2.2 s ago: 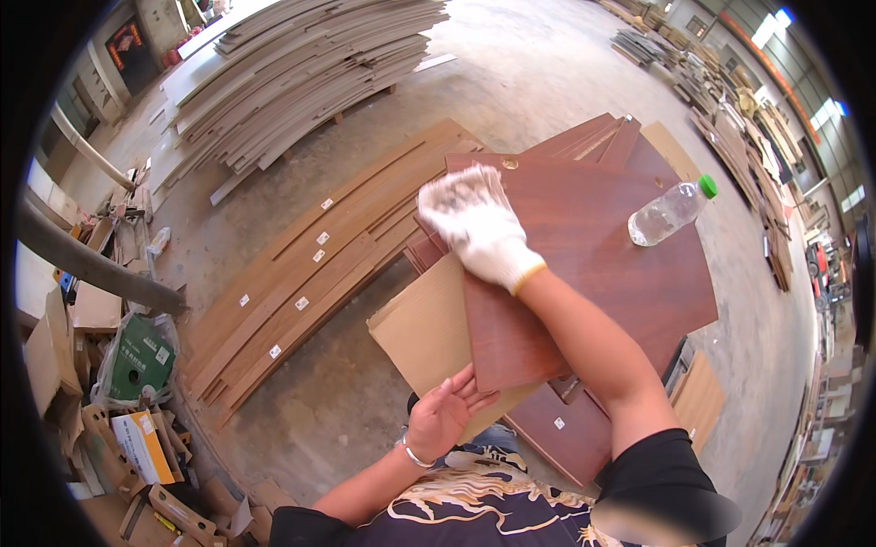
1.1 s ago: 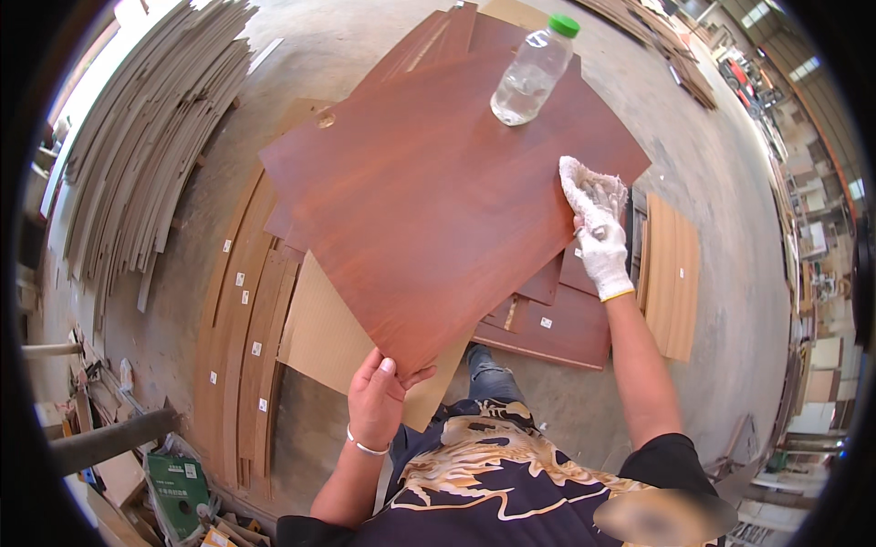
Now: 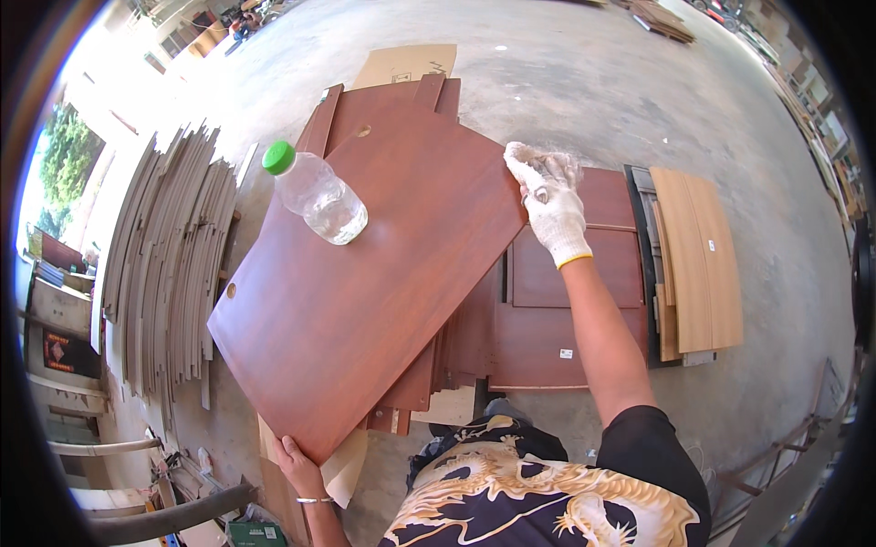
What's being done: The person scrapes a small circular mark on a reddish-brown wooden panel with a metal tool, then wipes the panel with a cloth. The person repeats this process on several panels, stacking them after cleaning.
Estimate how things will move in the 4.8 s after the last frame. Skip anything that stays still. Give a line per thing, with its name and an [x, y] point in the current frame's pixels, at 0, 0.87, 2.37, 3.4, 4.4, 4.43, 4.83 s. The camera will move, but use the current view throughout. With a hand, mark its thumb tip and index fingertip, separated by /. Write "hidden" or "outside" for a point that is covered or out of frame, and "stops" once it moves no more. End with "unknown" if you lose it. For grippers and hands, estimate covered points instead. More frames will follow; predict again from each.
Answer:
white wiping cloth: [541, 167] [399, 391] [546, 175] [531, 169] [535, 157] [534, 158] [511, 128]
reddish-brown wooden panel with round holes: [363, 267] [369, 271] [363, 273] [353, 268] [370, 282] [371, 280] [377, 281]
left hand: [283, 436]/[274, 427] [277, 449]/[271, 435] [282, 446]/[271, 434] [271, 449]/[263, 438] [292, 450]/[282, 439] [292, 450]/[281, 440] [327, 456]/[318, 446]
right hand: [520, 190]/[502, 163] [393, 410]/[383, 392] [542, 194]/[537, 176] [513, 200]/[505, 182] [528, 174]/[517, 155] [533, 181]/[517, 158] [508, 139]/[500, 124]

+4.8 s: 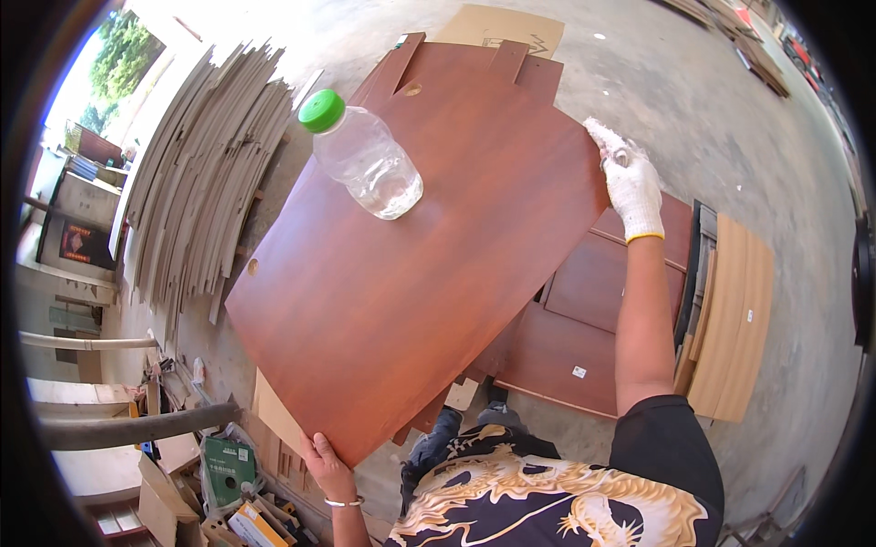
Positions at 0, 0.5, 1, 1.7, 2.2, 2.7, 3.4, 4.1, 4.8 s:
white wiping cloth: [610, 142] [520, 282] [471, 431] [479, 327] [429, 320] [467, 340] [293, 352] [270, 318] [273, 269]
clear plastic bottle with green cap: [365, 159] [365, 159] [365, 159] [354, 273] [286, 298] [316, 228] [320, 243] stops
reddish-brown wooden panel with round holes: [415, 253] [419, 248] [414, 251] [414, 251] [414, 251] [414, 251] [434, 245] [434, 247] [446, 241]
left hand: [316, 433]/[309, 417] [315, 431]/[305, 425] [380, 192]/[329, 147] [361, 250]/[376, 229] [308, 259]/[319, 248] [375, 232]/[362, 185] [316, 377]/[325, 368] [326, 389]/[331, 372] [330, 391]/[346, 374]
right hand: [604, 154]/[600, 133] [525, 332]/[507, 287] [502, 447]/[472, 407] [541, 342]/[501, 291] [479, 334]/[432, 277] [535, 374]/[504, 316] [305, 384]/[290, 354] [281, 349]/[270, 321] [284, 300]/[274, 285]

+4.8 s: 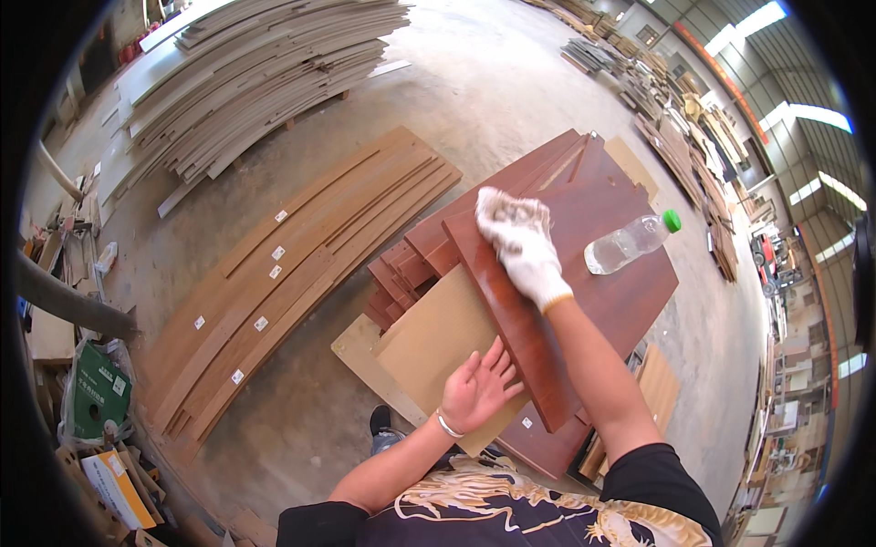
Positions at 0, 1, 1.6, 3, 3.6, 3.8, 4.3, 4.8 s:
white wiping cloth: [509, 216] [525, 388] [585, 366] [705, 226] [644, 224] [702, 302] [613, 489] [573, 512]
clear plastic bottle with green cap: [630, 243] [630, 243] [630, 243] [630, 243] [640, 257] [685, 314] [595, 500] hidden
reddish-brown wooden panel with round holes: [575, 273] [547, 282] [526, 280] [526, 262] [508, 255] [501, 234] [532, 249] [668, 273]
left hand: [477, 350]/[511, 336] [450, 345]/[488, 334] [448, 344]/[481, 325] [568, 375]/[573, 331] [578, 322]/[581, 292] [586, 311]/[587, 279] [562, 335]/[576, 308] [716, 295]/[728, 284]
right hand: [500, 246]/[480, 227] [511, 422]/[508, 391] [561, 409]/[557, 384] [699, 231]/[693, 228] [647, 238]/[640, 222] [697, 316]/[707, 297] [615, 494]/[617, 488] [572, 516]/[577, 510]

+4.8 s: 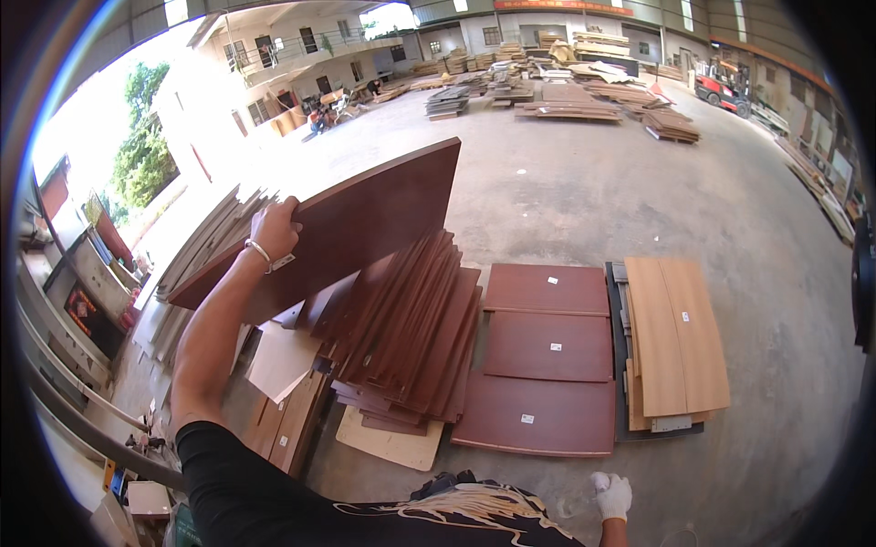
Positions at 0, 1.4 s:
white wiping cloth: [601, 481] outside
reddish-brown wooden panel with round holes: [342, 232] [556, 392]
left hand: [298, 226]/[293, 215] [546, 392]/[549, 387]
right hand: [602, 486]/[609, 477] outside

